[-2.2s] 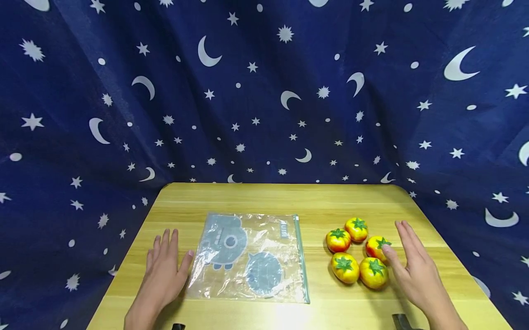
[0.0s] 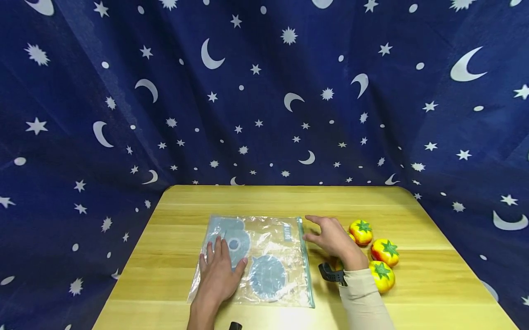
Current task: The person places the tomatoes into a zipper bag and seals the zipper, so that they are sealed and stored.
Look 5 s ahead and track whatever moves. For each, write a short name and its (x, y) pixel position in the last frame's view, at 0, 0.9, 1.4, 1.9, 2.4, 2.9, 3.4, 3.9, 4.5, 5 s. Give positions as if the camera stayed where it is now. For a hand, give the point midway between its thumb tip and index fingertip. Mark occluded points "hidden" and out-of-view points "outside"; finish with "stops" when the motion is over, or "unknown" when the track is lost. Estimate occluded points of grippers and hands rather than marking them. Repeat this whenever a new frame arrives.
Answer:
clear zipper bag with blue print: (252, 259) (251, 258) (249, 257) (248, 257) (247, 254) (244, 255) stops
left hand: (238, 252) (241, 256) (236, 253) (234, 253) (234, 252) (243, 250) (298, 250) (302, 255) (294, 265) (290, 265)
right hand: (310, 229) (309, 231) (308, 233) (300, 240) (297, 234) stops

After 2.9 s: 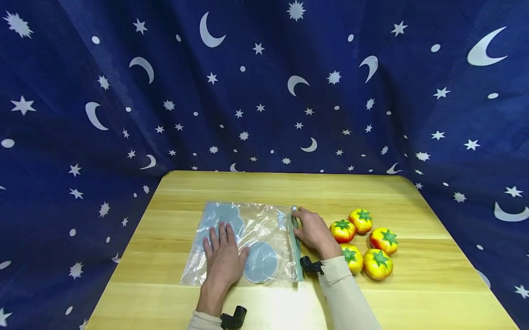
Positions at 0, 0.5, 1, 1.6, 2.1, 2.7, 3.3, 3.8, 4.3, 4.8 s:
left hand: (244, 238) (299, 240) (302, 244) (294, 254) (290, 253) stops
right hand: (299, 222) (298, 223) (298, 224) (297, 225) (297, 225) (297, 222) (315, 225) (347, 232) (371, 238) (405, 247)

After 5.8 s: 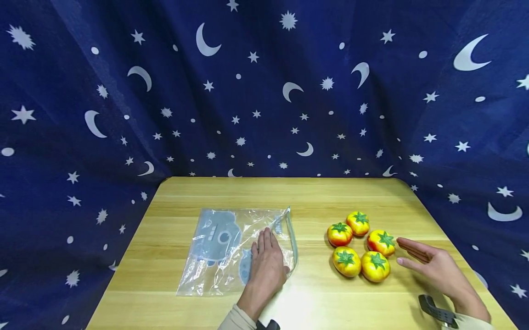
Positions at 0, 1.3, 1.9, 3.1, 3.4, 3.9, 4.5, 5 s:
yellow-red tomato: (381, 243) (385, 243) (397, 241) (354, 231) (343, 229) (322, 228) (300, 233) (289, 239)
right hand: (407, 252) (402, 247) (415, 244) (370, 232) (358, 230) (335, 228) (311, 234) (301, 238)

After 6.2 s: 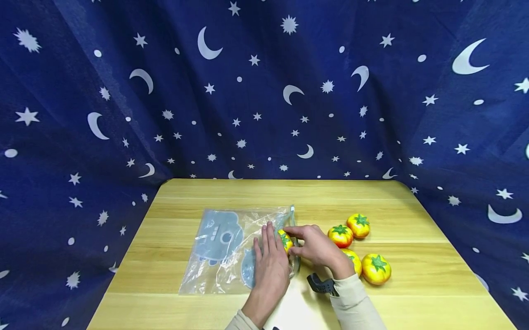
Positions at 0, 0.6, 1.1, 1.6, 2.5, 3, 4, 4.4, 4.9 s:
yellow-red tomato: (282, 242) (269, 241) (263, 242) stops
right hand: (292, 242) (282, 248) (281, 251) (294, 245) (340, 249) (373, 258) (402, 268) (396, 268) (392, 270)

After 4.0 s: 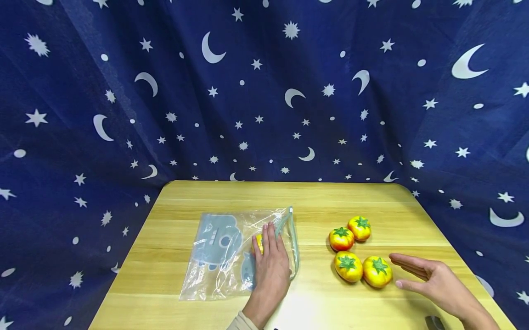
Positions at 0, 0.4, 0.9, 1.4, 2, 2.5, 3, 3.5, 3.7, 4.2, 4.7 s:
yellow tomato with green top: (377, 271) (377, 271) (377, 272) (383, 274) (386, 268) (359, 253) (332, 241) (313, 236) (306, 236) (294, 241) (284, 243)
right hand: (403, 271) (398, 271) (393, 272) (401, 276) (402, 269) (374, 254) (345, 241) (325, 236) (318, 236) (304, 240) (294, 245)

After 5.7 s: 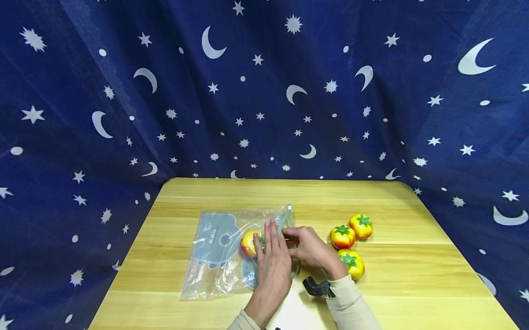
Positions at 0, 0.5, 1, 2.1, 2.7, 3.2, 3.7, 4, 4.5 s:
yellow tomato with green top: (277, 244) (271, 245) (266, 246) stops
right hand: (284, 246) (285, 246) (282, 251) (343, 249) (370, 260) (373, 266) (368, 267) stops

